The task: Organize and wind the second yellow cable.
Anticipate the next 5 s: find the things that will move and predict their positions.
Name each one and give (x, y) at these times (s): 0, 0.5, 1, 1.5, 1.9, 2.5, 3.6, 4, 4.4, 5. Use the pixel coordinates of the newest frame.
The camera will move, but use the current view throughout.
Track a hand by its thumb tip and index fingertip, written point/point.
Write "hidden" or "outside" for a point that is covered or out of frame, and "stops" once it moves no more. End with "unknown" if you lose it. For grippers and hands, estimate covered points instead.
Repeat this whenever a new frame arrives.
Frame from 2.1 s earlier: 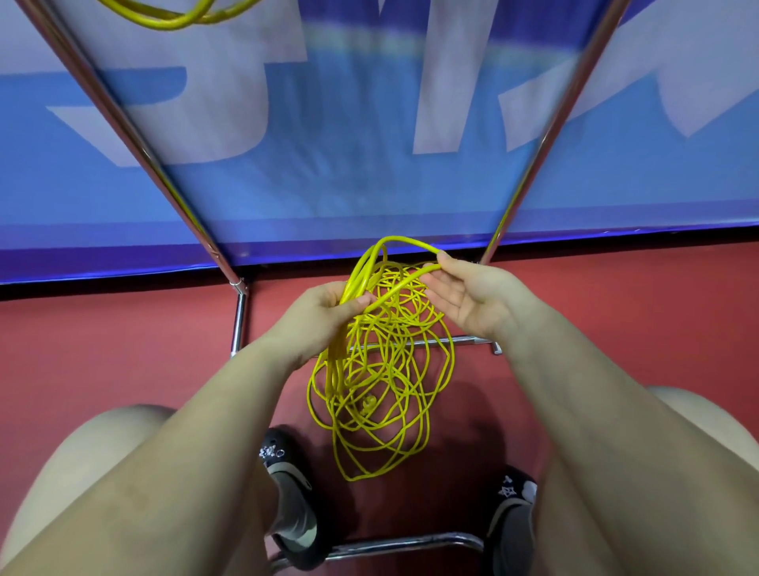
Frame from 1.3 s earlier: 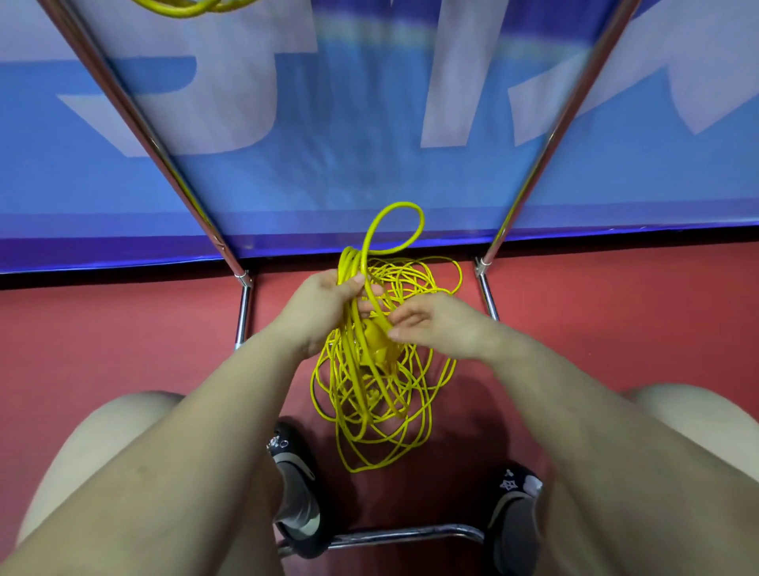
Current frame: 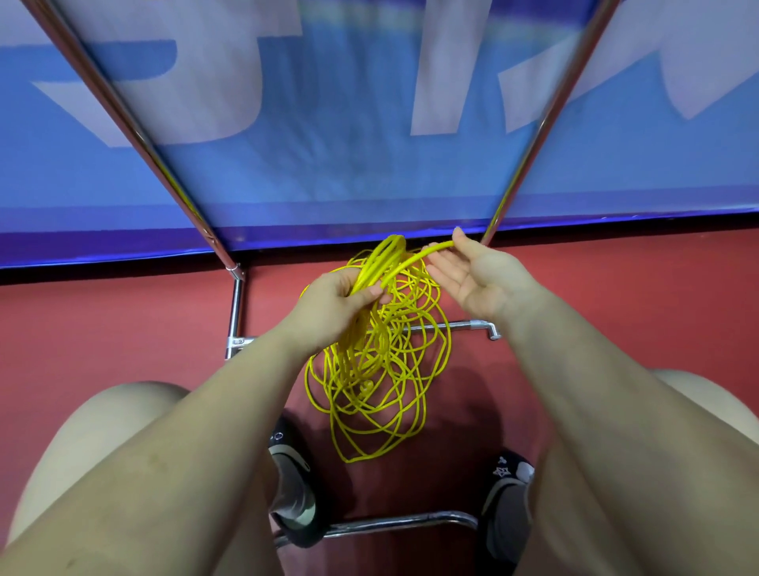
left hand: (381, 286)/(387, 297) (331, 244)/(344, 249) (318, 253)/(325, 257) (357, 279)/(363, 289) (367, 279)/(375, 294) (371, 284)/(376, 302) (367, 272)/(378, 290) (375, 282)/(382, 301) (336, 252)/(341, 268) (353, 263)/(366, 279)
right hand: (445, 230)/(438, 240) (385, 311)/(387, 302) (429, 280)/(429, 271) (403, 282)/(399, 275) (426, 262)/(442, 261) (386, 284)/(399, 274) (385, 276)/(406, 279) (373, 298)/(394, 297) (408, 269)/(417, 266) (413, 265)/(422, 266)

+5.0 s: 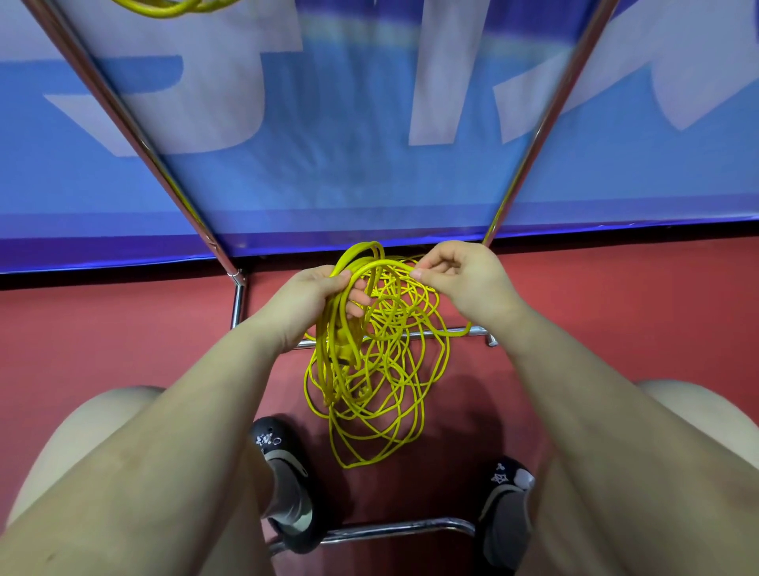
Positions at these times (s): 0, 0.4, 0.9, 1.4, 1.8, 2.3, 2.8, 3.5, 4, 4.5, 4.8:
long yellow cable: (364, 342) (362, 344) (365, 349) (372, 334) (365, 338) (351, 334) (344, 328) (343, 335) (353, 333) (376, 340) (376, 338)
left hand: (351, 270)/(363, 285) (367, 279)/(367, 297) (373, 301)/(362, 313) (358, 261)/(327, 284) (364, 250)/(389, 273) (283, 232)/(295, 231) (243, 220)/(255, 225) (249, 220)/(255, 237) (332, 256)/(330, 263) (393, 309)/(400, 306) (384, 287)/(388, 288)
right hand: (409, 272)/(417, 273) (404, 277)/(412, 256) (379, 312)/(382, 321) (388, 265)/(383, 280) (362, 283)/(370, 297) (375, 325)/(388, 314) (409, 291)/(422, 293) (428, 319)/(433, 313) (429, 261)/(430, 265) (442, 251)/(440, 255) (435, 229)/(423, 244)

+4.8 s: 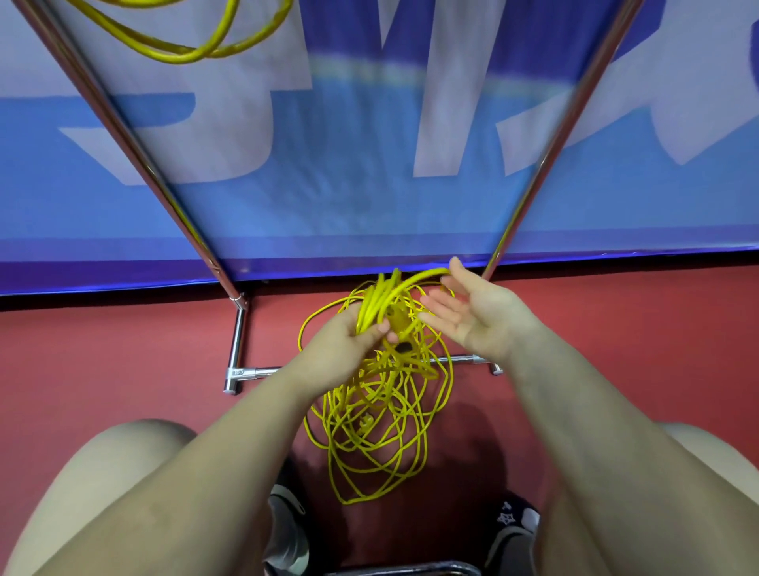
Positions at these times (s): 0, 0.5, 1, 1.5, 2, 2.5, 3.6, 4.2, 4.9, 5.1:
long yellow cable: (379, 374) (357, 364) (358, 369) (371, 375) (373, 371) (365, 366) (370, 374) (358, 375) (349, 369) (346, 364)
left hand: (388, 321)/(393, 323) (326, 272)/(337, 278) (337, 280)/(347, 291) (388, 305)/(395, 333) (377, 310)/(387, 322) (338, 279)/(350, 285) (376, 322)/(382, 321) (307, 279)/(317, 282) (282, 263)/(292, 263) (300, 267)/(299, 266)
right hand: (440, 264)/(428, 278) (415, 342)/(412, 326) (420, 294)/(418, 301) (429, 287)/(431, 289) (403, 287)/(399, 296) (391, 345)/(398, 340) (432, 281)/(423, 273) (391, 347)/(402, 364) (427, 365)/(445, 378) (443, 362)/(449, 365)

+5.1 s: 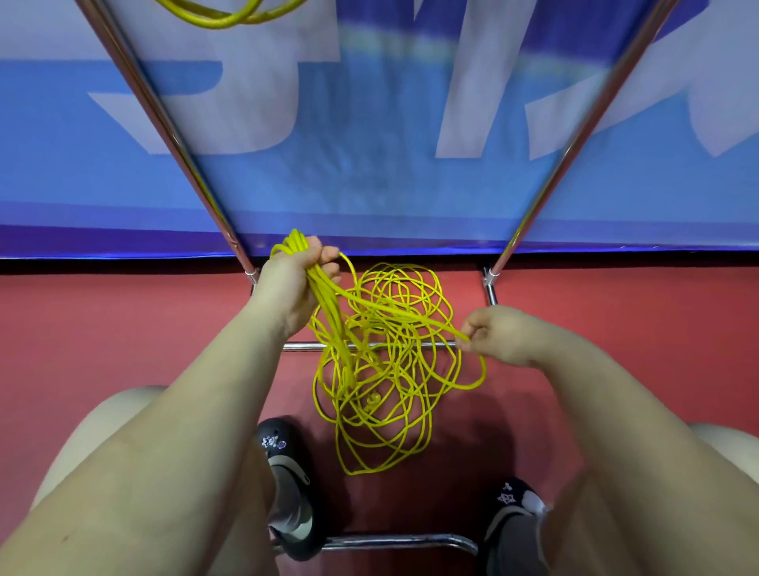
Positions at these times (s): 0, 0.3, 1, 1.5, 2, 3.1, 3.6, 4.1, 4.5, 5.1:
long yellow cable: (362, 338) (361, 325) (381, 338) (368, 338) (369, 337) (375, 343) (373, 345) (372, 338) (370, 337) (366, 338)
left hand: (321, 242)/(321, 241) (332, 255)/(326, 247) (405, 292)/(403, 292) (386, 292)/(393, 286) (353, 259)/(371, 259) (395, 312)/(402, 305) (398, 317)/(404, 306) (374, 274)/(387, 274) (373, 266)/(387, 268) (347, 252)/(352, 253)
right hand: (456, 342)/(462, 346) (452, 321)/(452, 318) (479, 260)/(479, 261) (433, 262)/(426, 259) (385, 319)/(382, 307) (468, 251)/(466, 256) (465, 251)/(461, 252) (379, 313)/(391, 303) (381, 322)/(399, 316) (417, 286)/(410, 280)

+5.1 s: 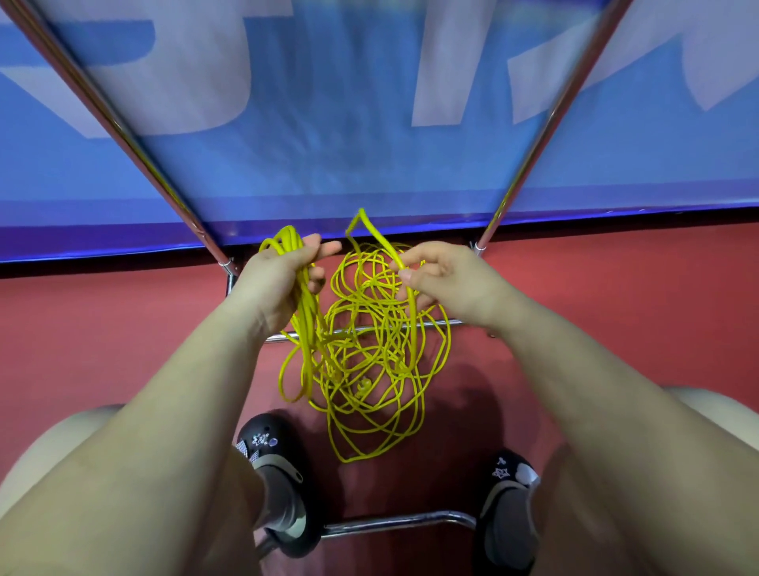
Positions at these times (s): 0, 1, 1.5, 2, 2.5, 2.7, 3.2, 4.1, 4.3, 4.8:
long yellow cable: (346, 333) (358, 336) (349, 334) (340, 327) (347, 325) (358, 335) (364, 336) (350, 327) (347, 326) (337, 327)
left hand: (319, 239)/(325, 240) (368, 283)/(373, 281) (328, 241)/(336, 257) (285, 216)/(307, 227) (348, 290)/(358, 283) (364, 299)/(377, 300) (385, 294)/(398, 296) (342, 249)/(352, 248) (312, 233)/(321, 229) (304, 230)/(314, 223)
right hand: (398, 273)/(391, 267) (423, 226)/(414, 231) (378, 347)/(382, 332) (410, 309)/(421, 315) (398, 273)/(400, 280) (399, 276)/(396, 275) (408, 274)/(419, 264) (409, 322)/(396, 293) (415, 339)/(399, 333) (393, 277)/(400, 278)

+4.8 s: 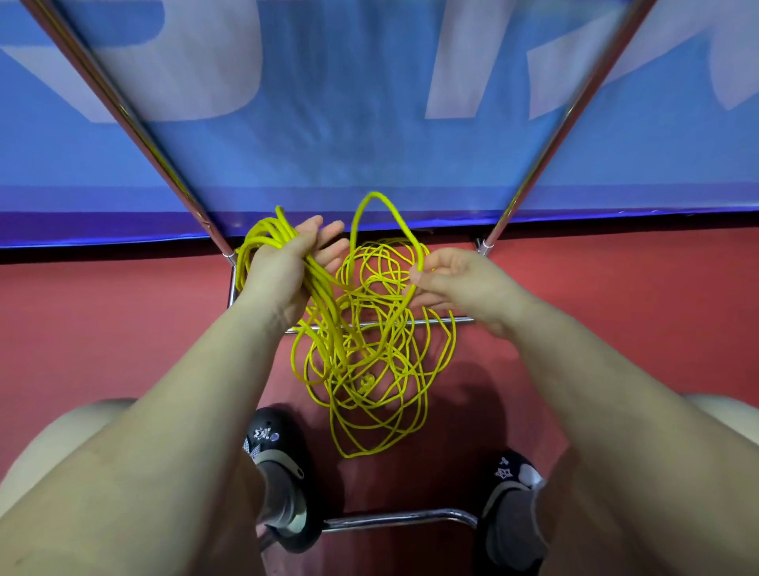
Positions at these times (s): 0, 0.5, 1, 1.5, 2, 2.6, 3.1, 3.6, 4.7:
long yellow cable: (346, 323) (365, 327) (361, 323) (359, 321) (362, 324) (357, 321) (357, 317) (344, 315) (338, 319)
left hand: (314, 223)/(324, 216) (385, 286)/(397, 281) (366, 255)/(375, 254) (343, 227)/(358, 225) (385, 270)/(400, 268) (367, 246)/(378, 251) (346, 218)/(357, 222) (303, 207)/(312, 213) (242, 193)/(292, 196)
right hand: (405, 274)/(412, 275) (451, 233)/(448, 237) (397, 310)/(395, 291) (389, 324)/(396, 316) (451, 226)/(447, 233) (407, 281)/(400, 261) (403, 334)/(404, 330) (415, 293)/(434, 305) (412, 331)/(396, 312)

